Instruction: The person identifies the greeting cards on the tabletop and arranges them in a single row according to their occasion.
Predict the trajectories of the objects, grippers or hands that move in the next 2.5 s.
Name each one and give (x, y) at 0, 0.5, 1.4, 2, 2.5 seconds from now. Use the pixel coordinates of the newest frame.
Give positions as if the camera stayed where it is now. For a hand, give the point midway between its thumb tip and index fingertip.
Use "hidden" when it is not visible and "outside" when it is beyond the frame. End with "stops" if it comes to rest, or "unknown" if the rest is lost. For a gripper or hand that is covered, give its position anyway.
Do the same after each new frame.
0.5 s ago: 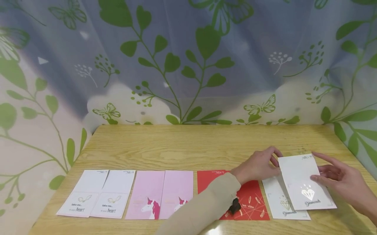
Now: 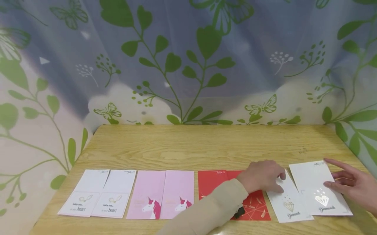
white greeting card with gold diamond: (320, 188) (320, 193) (318, 196) stops
right hand: (315, 168) (316, 175) (313, 180) (312, 180) (312, 182)

